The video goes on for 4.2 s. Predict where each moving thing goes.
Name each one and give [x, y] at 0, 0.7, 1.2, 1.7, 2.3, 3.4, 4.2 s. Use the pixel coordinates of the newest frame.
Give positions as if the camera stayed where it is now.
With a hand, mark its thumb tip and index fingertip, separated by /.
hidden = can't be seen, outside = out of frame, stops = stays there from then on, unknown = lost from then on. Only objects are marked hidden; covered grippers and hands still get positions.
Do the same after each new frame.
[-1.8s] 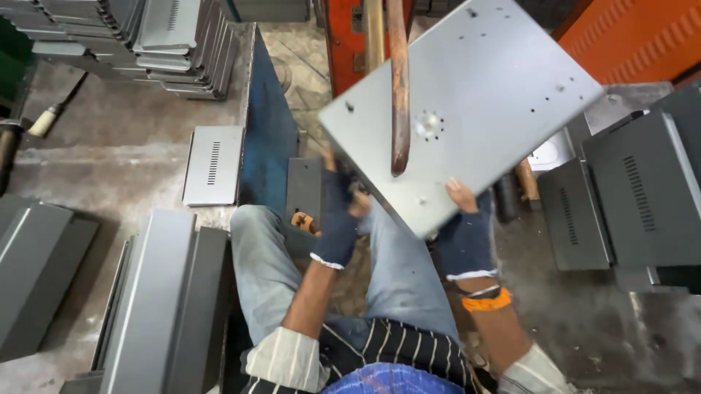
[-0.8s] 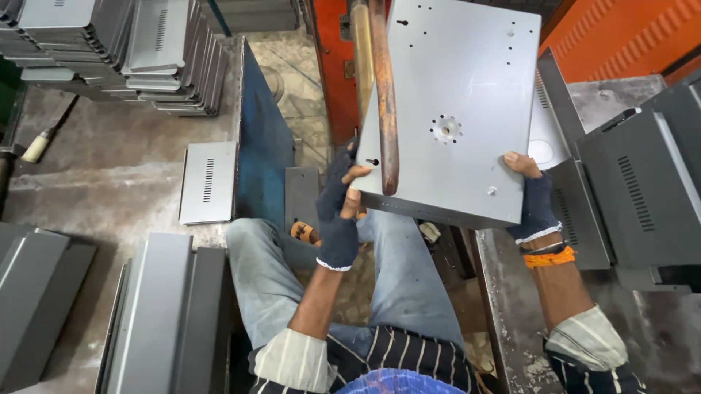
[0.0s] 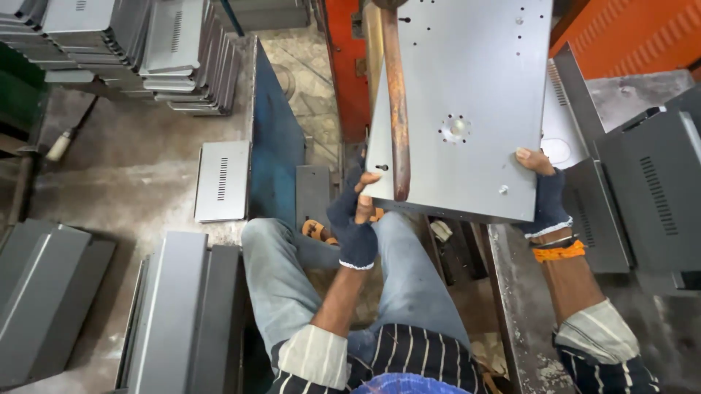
grey metal enclosure with vented ends: [458, 115] [463, 102] [441, 117] [413, 116] [375, 114] [418, 202] [480, 163]
left hand: [366, 193]/[374, 179] [398, 202]/[385, 162] [364, 208]/[359, 175] [322, 204]/[328, 203] [284, 193]/[298, 192] [385, 161]/[371, 144] [387, 174]/[374, 133]
right hand: [522, 156]/[504, 144] [535, 125]/[506, 123] [506, 146]/[482, 138] [476, 155]/[450, 150] [439, 145]/[418, 142] [421, 151]/[423, 153] [428, 127]/[452, 142]

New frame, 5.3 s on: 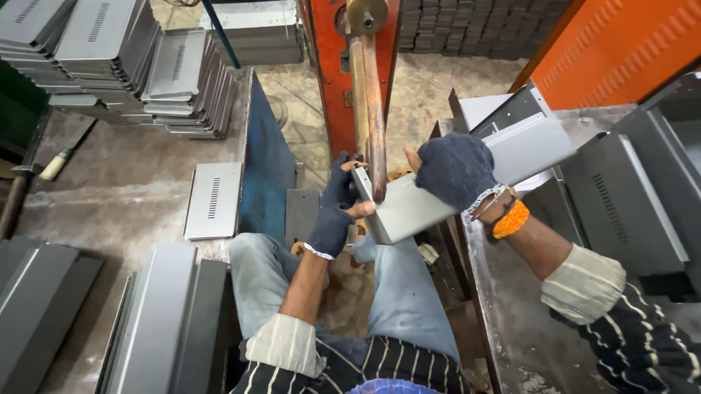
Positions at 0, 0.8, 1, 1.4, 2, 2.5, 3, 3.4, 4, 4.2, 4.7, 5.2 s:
grey metal enclosure with vented ends: [460, 181] [463, 180] [457, 162] [453, 160] [460, 166] [464, 164] [451, 212] [406, 250] [289, 165] [291, 165] stops
left hand: [375, 209]/[362, 165] [375, 218]/[363, 178] [369, 187]/[357, 152] [328, 159]/[359, 147] [336, 145]/[364, 146] [343, 166]/[364, 158] [298, 199]/[326, 185] [308, 218]/[318, 238] [340, 144]/[321, 156] [339, 142]/[321, 158] [342, 146]/[325, 159] [344, 151]/[330, 160]
right hand: [409, 156]/[434, 174] [415, 178]/[429, 181] [403, 142]/[425, 157] [399, 136]/[420, 151] [406, 137]/[428, 152] [407, 154]/[427, 166] [403, 192]/[423, 211] [480, 214]/[460, 203] [376, 213]/[400, 155] stops

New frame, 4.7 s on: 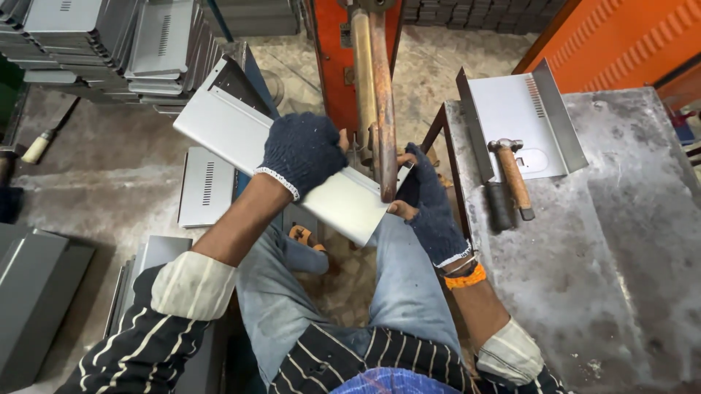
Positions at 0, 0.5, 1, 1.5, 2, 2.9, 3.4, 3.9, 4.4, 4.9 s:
grey metal enclosure with vented ends: [291, 158] [292, 157] [291, 162] [293, 153] [294, 182] [582, 350] outside [669, 241] stops
flat file with black handle: [491, 175] [491, 175] [491, 175] [491, 175] [491, 175] [491, 175] [491, 175] [491, 175] [507, 167] [397, 209]
left hand: [345, 138]/[326, 152] [346, 143]/[331, 152] [352, 129]/[339, 133] [352, 139]/[342, 137] [353, 154]/[337, 161] [614, 346]/[576, 338] [532, 297]/[536, 278] [457, 259]/[467, 249] [363, 223]/[370, 227] [356, 125]/[378, 116]
right hand: [382, 208]/[405, 151] [384, 207]/[407, 152] [414, 162]/[406, 141] [413, 165]/[408, 146] [404, 209]/[420, 161] [643, 233]/[637, 267] [642, 209]/[661, 195] [554, 204]/[572, 186] [509, 199]/[509, 208] [424, 324]/[428, 257]

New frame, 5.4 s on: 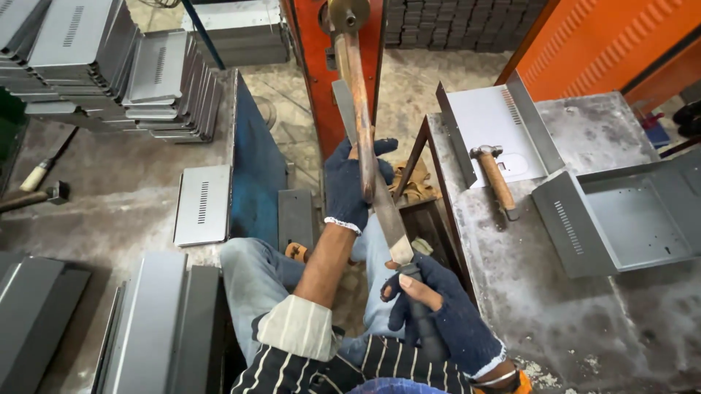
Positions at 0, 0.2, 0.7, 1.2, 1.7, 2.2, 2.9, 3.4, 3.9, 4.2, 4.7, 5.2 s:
flat file with black handle: [386, 213] [385, 212] [376, 212] [381, 210] [385, 220] [495, 193] [482, 222] stops
grey folded metal enclosure body: [164, 326] [164, 326] [164, 326] [164, 326] [164, 326] [164, 326] [144, 357] [38, 353] [363, 170] [517, 200] [411, 166] [411, 156]
left hand: [359, 142]/[372, 127] [356, 138]/[368, 127] [342, 125]/[364, 123] [362, 125]/[376, 123] [351, 129]/[369, 130] [356, 211]/[358, 206] [187, 313]/[113, 305] [166, 331]/[146, 276] [322, 241]/[304, 229] [442, 247]/[440, 234] [325, 216]/[344, 221] [225, 208]/[216, 204]
right hand: [405, 275]/[390, 264] [404, 264]/[387, 266] [381, 242]/[364, 248] [388, 241]/[372, 254] [393, 244]/[376, 257] [491, 205]/[494, 214] [345, 262]/[341, 241] [199, 304]/[145, 275] [392, 232]/[426, 199] [465, 250]/[449, 240] [401, 233]/[399, 218] [402, 226]/[395, 221]

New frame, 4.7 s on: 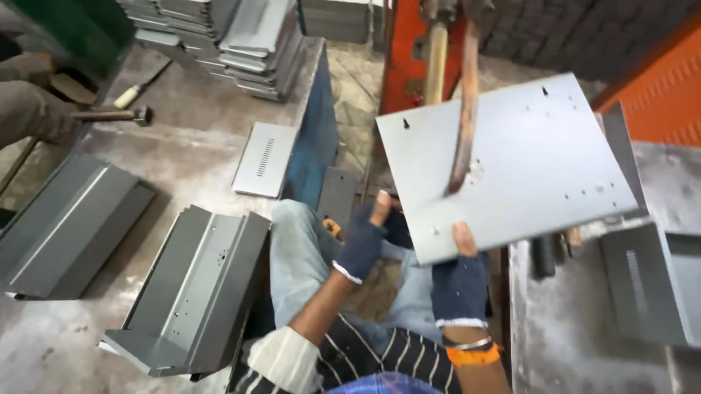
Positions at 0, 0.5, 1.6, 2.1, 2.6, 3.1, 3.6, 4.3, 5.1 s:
grey folded metal enclosure body: [506, 166] [502, 158] [507, 162] [507, 168] [506, 166] [508, 168] [506, 169] [505, 165] [529, 116]
small grey vented end panel: [265, 159] [261, 152] [336, 200] [339, 220] [336, 241] [342, 216] [321, 208] [388, 194] [415, 146]
left hand: [388, 197]/[403, 208] [280, 168]/[273, 162] [311, 198]/[340, 192] [340, 195]/[365, 195] [345, 221]/[367, 229] [312, 235]/[323, 225] [327, 217]/[347, 210] [368, 174]/[397, 195] [436, 222]/[397, 143]
right hand: [460, 234]/[459, 219] [461, 227]/[452, 222] [440, 256]/[450, 229] [450, 242]/[448, 227] [452, 234]/[448, 222] [462, 230]/[454, 221] [463, 231]/[455, 220] [460, 237]/[455, 224] [474, 188]/[470, 174]

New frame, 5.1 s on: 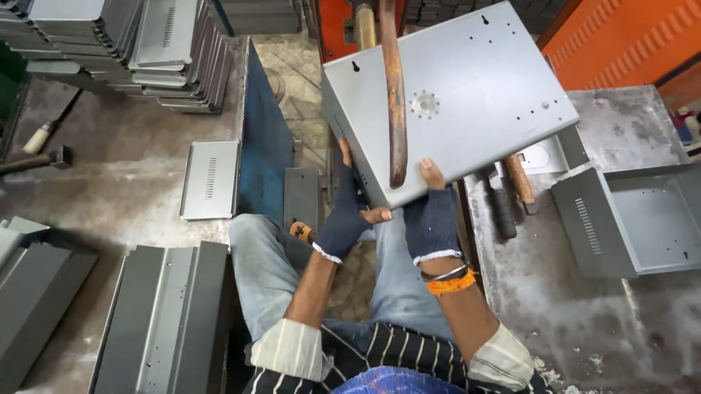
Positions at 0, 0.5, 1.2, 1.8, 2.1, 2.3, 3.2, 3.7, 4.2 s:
grey folded metal enclosure body: [449, 104] [449, 98] [446, 95] [455, 102] [443, 130] [430, 144] [444, 111] [452, 108] [452, 111]
small grey vented end panel: [353, 148] [354, 139] [351, 134] [356, 151] [388, 212] [403, 224] [425, 202] [439, 203] [456, 204]
left hand: [392, 217]/[340, 142] [395, 207]/[344, 130] [395, 204]/[342, 127] [396, 218]/[345, 148] [330, 173]/[325, 140] [339, 184]/[350, 152] [351, 175]/[366, 164] [372, 184]/[376, 165] [386, 203]/[379, 179]
right hand: [424, 174]/[418, 160] [430, 165]/[424, 153] [427, 156]/[421, 148] [438, 176]/[431, 167] [480, 190]/[473, 177] [490, 180]/[473, 165] [511, 158]/[495, 146] [522, 147]/[492, 133] [525, 134]/[492, 120]

